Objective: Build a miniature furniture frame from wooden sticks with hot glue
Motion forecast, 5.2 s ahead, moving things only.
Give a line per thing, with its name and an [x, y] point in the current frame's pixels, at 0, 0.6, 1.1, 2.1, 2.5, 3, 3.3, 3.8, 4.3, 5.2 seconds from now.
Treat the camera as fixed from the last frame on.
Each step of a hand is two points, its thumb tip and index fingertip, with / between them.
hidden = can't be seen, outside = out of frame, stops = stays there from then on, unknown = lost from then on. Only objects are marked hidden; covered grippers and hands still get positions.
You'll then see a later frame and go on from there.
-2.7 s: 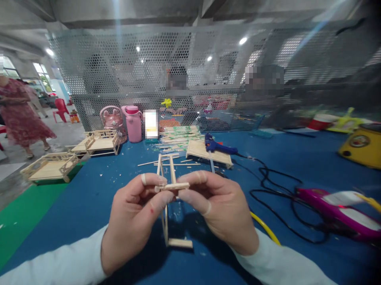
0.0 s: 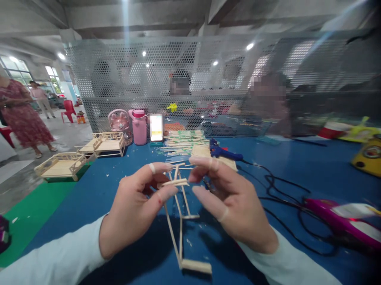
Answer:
wooden stick furniture frame: [181, 211] [171, 201] [170, 185] [172, 180] [173, 181] [171, 182] [174, 180] [173, 180] [171, 179] [172, 171]
short wooden stick: [175, 182] [183, 179] [177, 181] [177, 186] [177, 190] [177, 192] [177, 188] [182, 189] [177, 186] [165, 183]
left hand: [175, 188]/[174, 171] [172, 183]/[166, 168] [172, 180]/[164, 170] [172, 189]/[174, 188] [172, 192]/[172, 183] [167, 191]/[170, 184] [171, 186]/[172, 181] [170, 187]/[173, 184] [170, 185]/[174, 185] [157, 179]/[161, 171]
right hand: [191, 184]/[184, 161] [190, 178]/[195, 169] [183, 183]/[182, 180] [179, 186]/[178, 188] [180, 193]/[180, 188] [183, 193]/[181, 193] [180, 188]/[178, 195] [183, 187]/[179, 194] [180, 185]/[179, 196] [185, 174]/[192, 151]

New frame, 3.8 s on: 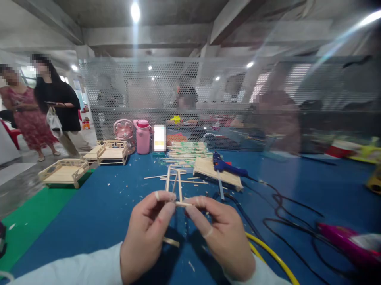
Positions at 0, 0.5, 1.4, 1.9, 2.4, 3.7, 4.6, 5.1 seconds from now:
wooden stick furniture frame: [175, 194] [172, 192] [174, 184] [169, 216] [179, 220] [155, 188] [157, 186] [170, 187]
short wooden stick: [183, 204] [179, 200] [167, 196] hidden hidden hidden hidden [169, 211]
red and yellow handled scissors: [251, 239] [251, 239] [251, 239] [251, 239] [251, 239] outside [242, 248] [249, 236]
left hand: [171, 201]/[174, 198] [171, 199]/[176, 199] [158, 191]/[163, 183] [159, 183]/[156, 171] [163, 193]/[165, 181] [158, 205]/[161, 207] [175, 221]/[167, 208] [174, 212]/[166, 201]
right hand: [185, 202]/[180, 209] [181, 200]/[180, 212] [187, 187]/[194, 164] [220, 187]/[203, 194] [225, 192]/[193, 182] outside/[276, 282] [212, 211]/[212, 213] [206, 204]/[198, 201]

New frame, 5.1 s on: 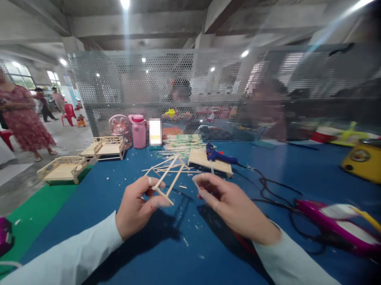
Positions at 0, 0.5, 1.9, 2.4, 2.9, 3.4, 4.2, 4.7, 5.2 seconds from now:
wooden stick furniture frame: [166, 176] [166, 177] [168, 179] [167, 180] [169, 182] [154, 179] stops
left hand: [169, 196]/[163, 189] [176, 206]/[168, 196] [175, 203]/[166, 196] [172, 201]/[161, 184] [164, 192]/[172, 185] [164, 191]/[170, 181] [163, 190]/[169, 188] [163, 190]/[168, 188] [165, 190]/[168, 180]
right hand: [199, 189]/[192, 187] [177, 199]/[172, 196] [175, 201]/[167, 199] [173, 200]/[166, 198] [172, 201]/[171, 200] [171, 202]/[171, 201] [172, 202]/[168, 197] stops

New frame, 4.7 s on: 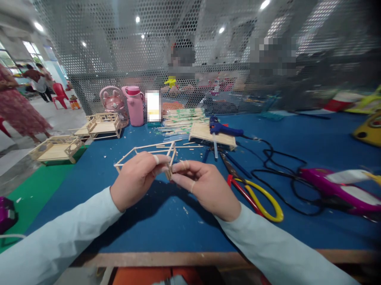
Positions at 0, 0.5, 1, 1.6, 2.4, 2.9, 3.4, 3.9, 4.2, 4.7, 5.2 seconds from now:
wooden stick furniture frame: [152, 154] [152, 154] [143, 152] [141, 162] stops
short wooden stick: [169, 172] [168, 170] [186, 159] [193, 201] [190, 195] [190, 199] [190, 200] [180, 185] [181, 195] [176, 196] [182, 196]
red and yellow handled scissors: [237, 180] [237, 180] [237, 180] [237, 180] [247, 214] [222, 227] [221, 228] [237, 203] [215, 200] [215, 191] [220, 191]
left hand: [164, 165]/[169, 162] [165, 165]/[168, 154] [164, 169]/[165, 170] [194, 194]/[199, 206] [197, 198]/[205, 207] [197, 202]/[185, 228] [197, 205]/[178, 226] [188, 184]/[199, 196] [195, 197]/[196, 198] [196, 200]/[195, 200] [197, 198]/[200, 187]
right hand: [170, 176]/[169, 172] [171, 177]/[167, 174] [184, 168]/[186, 164] [203, 199]/[202, 179] [236, 226]/[222, 206] [213, 237]/[209, 231] [212, 240]/[208, 231] [225, 202]/[215, 198] [193, 200]/[194, 189] [189, 193]/[197, 178] [192, 189]/[201, 174]

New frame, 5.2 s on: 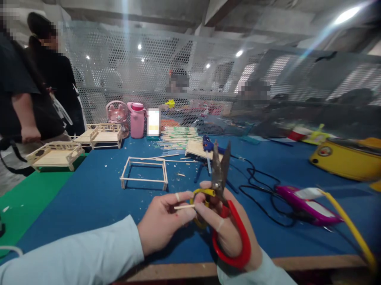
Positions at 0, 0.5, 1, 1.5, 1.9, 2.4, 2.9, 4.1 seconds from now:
wooden stick furniture frame: [145, 173] [145, 173] [145, 173] [145, 173] [145, 173] [145, 173] [145, 173] [151, 161]
short wooden stick: [185, 207] [187, 198] [188, 198] [189, 199] [191, 204] [193, 209] [182, 196] [186, 167]
red and yellow handled scissors: [220, 202] [222, 195] [216, 226] [213, 223] [217, 226] [235, 203] [234, 188] [234, 188]
left hand: [202, 208]/[200, 199] [193, 197]/[191, 209] [193, 202]/[191, 205] [192, 202]/[191, 211] [194, 207]/[196, 213] [191, 209]/[193, 207] [185, 189]/[180, 183] [168, 181]/[171, 178]
right hand: [195, 200]/[201, 187] [201, 198]/[203, 189] [206, 235]/[205, 228] [204, 232]/[207, 231] [207, 231]/[210, 236] [231, 203]/[232, 203] [184, 202]/[180, 208] [185, 169]/[185, 168]

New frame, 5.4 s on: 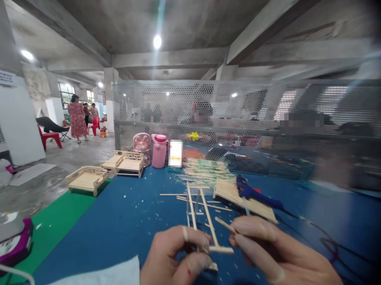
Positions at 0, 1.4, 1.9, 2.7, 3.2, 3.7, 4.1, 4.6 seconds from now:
wooden stick furniture frame: [201, 218] [190, 213] stops
short wooden stick: [224, 224] [205, 245] [199, 239] [200, 239] [202, 242] [199, 240] [199, 235] [201, 237]
left hand: [206, 256]/[209, 250] [193, 253]/[204, 246] [201, 250]/[197, 230] [193, 228]/[201, 247] [202, 237]/[197, 250] [199, 233]/[196, 241] [200, 229]/[198, 237] [202, 233]/[198, 240]
right hand: [232, 232]/[231, 231] [212, 246]/[206, 247] [212, 241]/[207, 246] [213, 238]/[209, 243] [211, 242]/[203, 247] [207, 241]/[197, 240] [208, 237]/[200, 232] [209, 236]/[203, 238]

